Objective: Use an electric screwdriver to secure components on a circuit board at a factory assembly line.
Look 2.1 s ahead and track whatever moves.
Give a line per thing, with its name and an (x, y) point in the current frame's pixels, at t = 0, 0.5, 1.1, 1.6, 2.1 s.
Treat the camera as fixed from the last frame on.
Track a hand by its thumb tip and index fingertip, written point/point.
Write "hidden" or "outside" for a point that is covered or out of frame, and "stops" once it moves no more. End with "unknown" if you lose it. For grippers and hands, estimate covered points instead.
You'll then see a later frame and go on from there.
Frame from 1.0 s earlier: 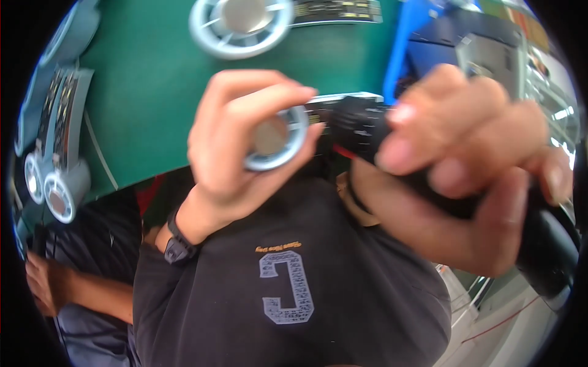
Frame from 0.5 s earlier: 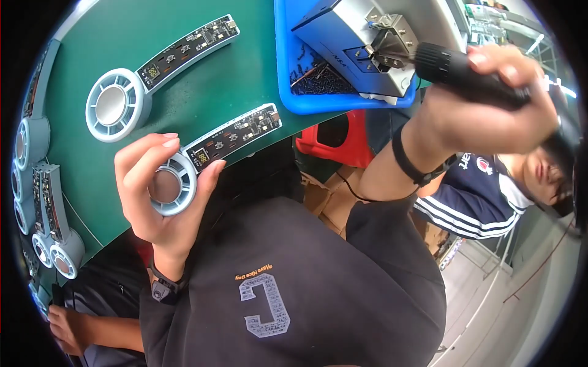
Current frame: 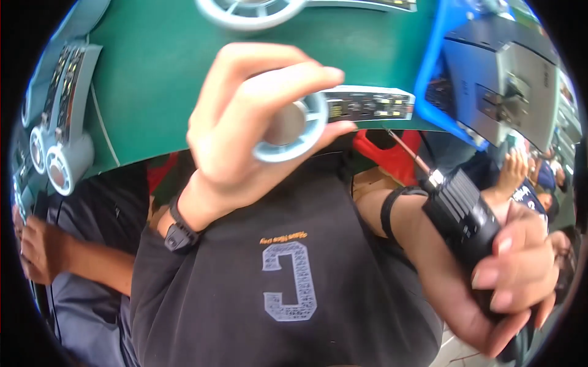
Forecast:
black electric screwdriver: (482, 252) (452, 227) (452, 229) (493, 232) (477, 210)
light blue fan housing with circuit board: (333, 106) (337, 110) (339, 111) (314, 59) (304, 6)
left hand: (324, 120)/(321, 66) (326, 118)/(330, 73) (322, 118)/(336, 77) (297, 62)/(333, 6) (321, 17)/outside
right hand: (511, 329)/(531, 311) (504, 332)/(535, 308) (501, 293)/(525, 267) (519, 251)/(525, 230) (484, 170)/(505, 162)

